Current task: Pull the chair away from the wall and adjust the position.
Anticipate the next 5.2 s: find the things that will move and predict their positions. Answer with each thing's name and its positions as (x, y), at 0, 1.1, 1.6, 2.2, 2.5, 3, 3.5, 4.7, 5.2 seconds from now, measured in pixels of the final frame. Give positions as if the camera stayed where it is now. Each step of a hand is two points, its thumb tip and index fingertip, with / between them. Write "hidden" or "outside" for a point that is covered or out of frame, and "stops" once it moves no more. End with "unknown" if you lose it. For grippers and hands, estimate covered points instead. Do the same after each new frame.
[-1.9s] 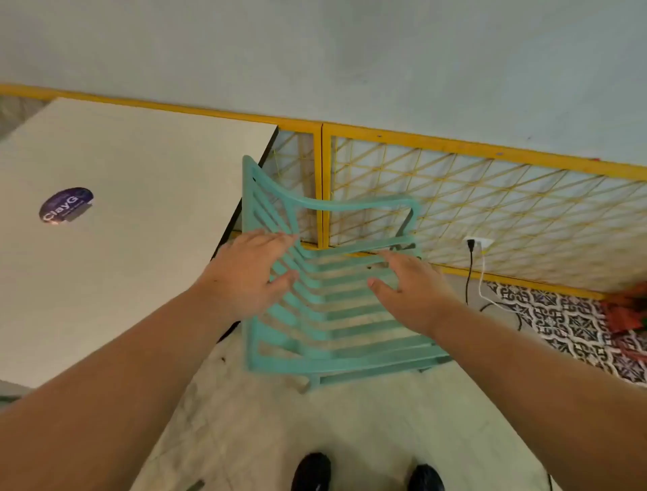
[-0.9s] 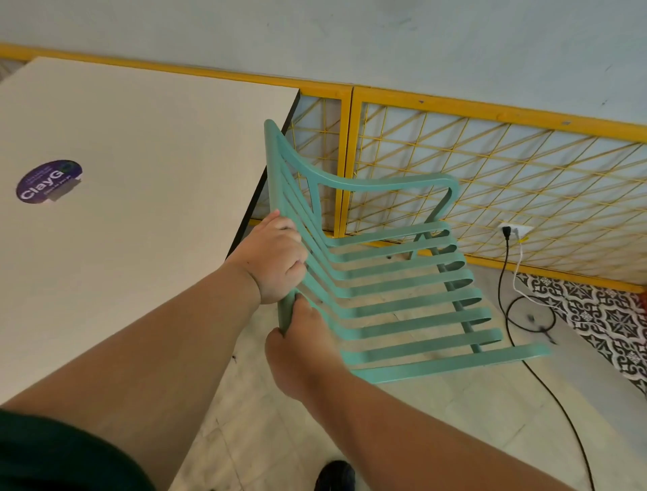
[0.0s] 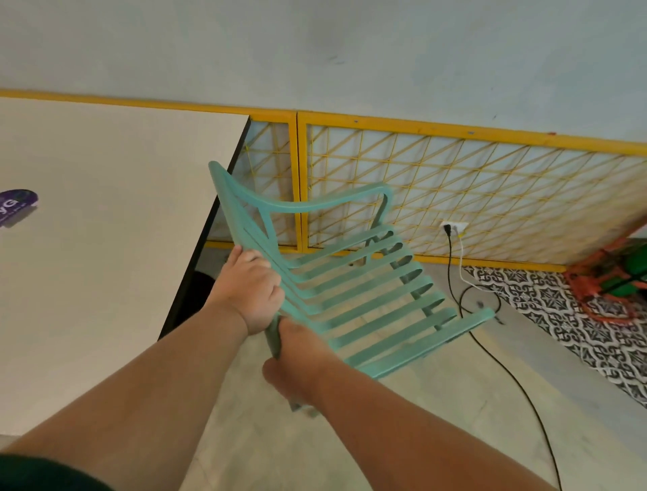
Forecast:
mint green slatted armchair: (339, 294) (321, 315) (320, 317) (322, 335) (333, 356) (346, 395) (339, 374) (347, 364) (352, 363)
left hand: (275, 284)/(270, 298) (267, 278)/(247, 290) (263, 267)/(249, 284) (266, 278)/(250, 293) (267, 314)/(253, 328) (279, 369)/(264, 396) (308, 379)/(294, 411) (298, 388)/(236, 373) (308, 394)/(246, 375)
right hand: (277, 361)/(274, 338) (286, 361)/(304, 396) (284, 359)/(303, 390) (291, 378)/(314, 416) (309, 425)/(337, 457) (358, 490)/outside (417, 481)/(446, 465) (360, 413)/(417, 439) (365, 406)/(420, 432)

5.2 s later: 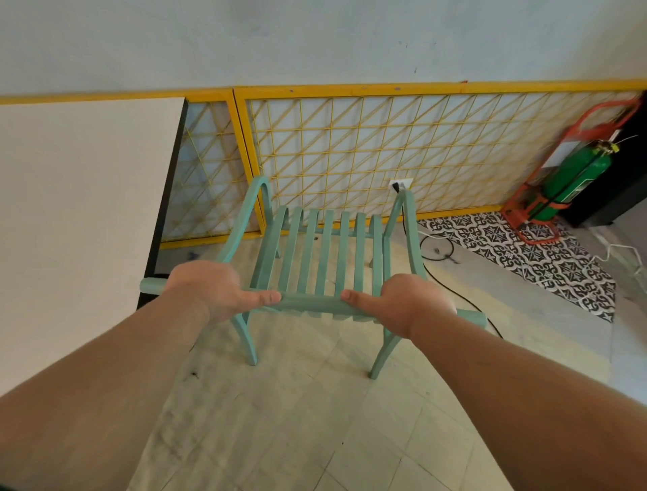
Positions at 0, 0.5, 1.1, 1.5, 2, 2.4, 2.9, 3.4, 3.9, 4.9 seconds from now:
mint green slatted armchair: (321, 273) (324, 273) (333, 270) (333, 266) (334, 262) (330, 263) (339, 263) (353, 263) (360, 268) (361, 274)
left hand: (287, 298)/(230, 311) (312, 304)/(250, 320) (349, 308)/(286, 336) (349, 304)/(287, 329) (329, 308)/(303, 320) (265, 323)/(287, 312) (294, 327)/(313, 319) (344, 334)/(351, 325) (374, 339)/(373, 335) (384, 349)/(407, 311)
right hand: (337, 299)/(388, 320) (362, 293)/(411, 311) (394, 282)/(437, 293) (407, 274)/(426, 284) (375, 275)/(402, 291) (380, 270)/(408, 287) (398, 260)/(427, 273) (422, 245)/(443, 267) (433, 240)/(451, 260) (417, 282)/(464, 253)

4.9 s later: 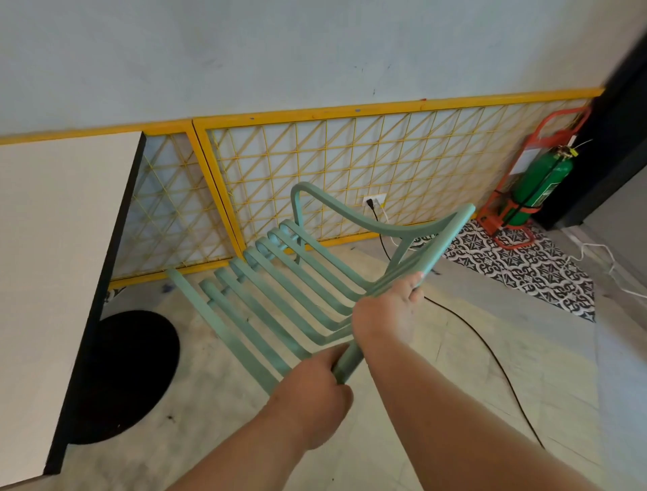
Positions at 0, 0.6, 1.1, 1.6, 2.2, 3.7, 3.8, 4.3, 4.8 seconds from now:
mint green slatted armchair: (318, 309) (319, 306) (333, 309) (333, 309) (336, 307) (325, 308) stops
left hand: (341, 393)/(366, 346) (370, 380)/(391, 326) (431, 373)/(442, 311) (440, 362)/(454, 307) (344, 365)/(304, 375) (356, 364)/(317, 379) (359, 362)/(318, 380) (368, 350)/(329, 376) (320, 363)/(294, 376)
right hand: (379, 310)/(424, 277) (393, 291)/(396, 270) (427, 285)/(419, 262) (430, 275)/(426, 252) (429, 269)/(425, 249) (430, 302)/(421, 289) (427, 298)/(424, 285) (444, 279)/(424, 264) (442, 257)/(435, 250)

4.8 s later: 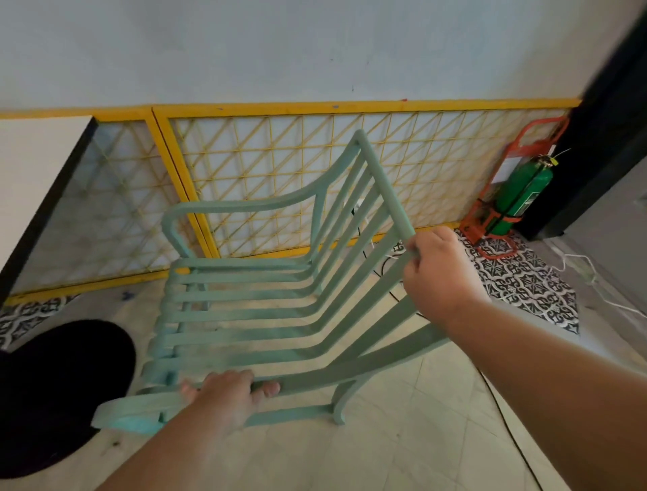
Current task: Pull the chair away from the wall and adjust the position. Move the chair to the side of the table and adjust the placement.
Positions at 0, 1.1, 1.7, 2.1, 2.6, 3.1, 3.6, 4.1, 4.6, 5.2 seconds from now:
mint green slatted armchair: (288, 314) (292, 299) (292, 293) (293, 273) stops
left hand: (278, 381)/(248, 397) (294, 353)/(274, 360) (286, 347)/(272, 335) (202, 366)/(188, 320) outside unknown
right hand: (417, 254)/(409, 247) (431, 266)/(412, 264) (420, 251)/(408, 236) (396, 278)/(409, 254) (334, 435)/(370, 319) outside unknown

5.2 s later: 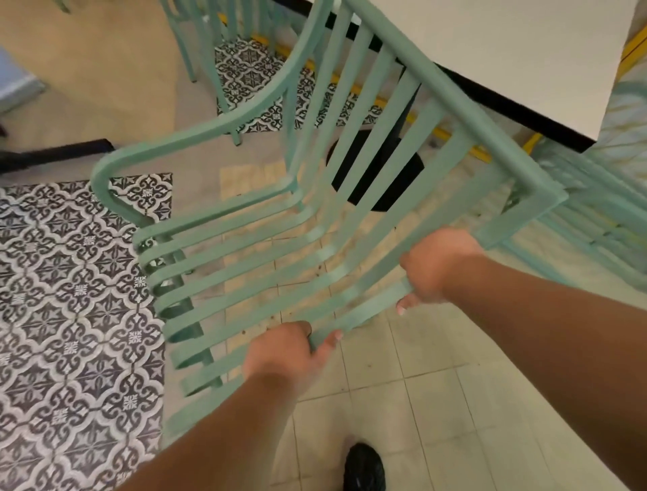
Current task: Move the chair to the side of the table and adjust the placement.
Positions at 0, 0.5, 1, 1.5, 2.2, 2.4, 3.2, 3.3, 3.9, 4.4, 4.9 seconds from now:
mint green slatted armchair: (308, 253) (309, 254) (312, 251) (317, 259) (309, 260) (305, 261) (309, 253) (308, 254) (310, 255) (308, 263) (302, 267)
left hand: (338, 332)/(303, 354) (332, 323)/(303, 355) (323, 347)/(292, 369) (325, 366)/(287, 385) (259, 361)/(231, 363) (250, 357)/(222, 360) (308, 335)/(289, 354) (308, 334)/(290, 354) (307, 335)/(289, 355) (298, 344)/(278, 361) (249, 334)/(233, 342)
right hand: (394, 311)/(423, 277) (391, 310)/(425, 283) (391, 332)/(426, 308) (396, 357)/(434, 336) (334, 377)/(375, 366) (323, 374)/(367, 365) (314, 356)/(355, 349) (332, 290)/(349, 287) (432, 135)/(420, 143) (454, 167)/(455, 175) (429, 185)/(435, 203)

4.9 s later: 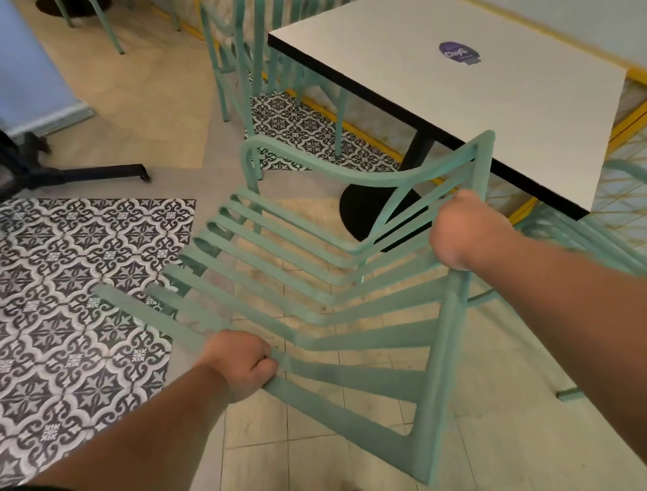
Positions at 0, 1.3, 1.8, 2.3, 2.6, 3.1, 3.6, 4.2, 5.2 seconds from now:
mint green slatted armchair: (321, 299) (317, 286) (313, 294) (316, 300) (315, 300) (306, 294) (305, 282) (302, 269) (311, 256)
left hand: (275, 358)/(256, 365) (309, 345)/(283, 327) (243, 337)/(205, 303) (241, 337)/(206, 307) (238, 335)/(206, 305) (222, 316)/(201, 288) (209, 298)/(204, 270) (207, 282)/(203, 260) (338, 295)/(334, 300)
right hand: (448, 237)/(453, 253) (421, 222)/(432, 225) (392, 223)/(420, 260) (404, 242)/(442, 239) (415, 221)/(458, 233) (408, 225)/(450, 242) (405, 226)/(444, 249) (402, 214)/(435, 242) (385, 236)/(420, 239)

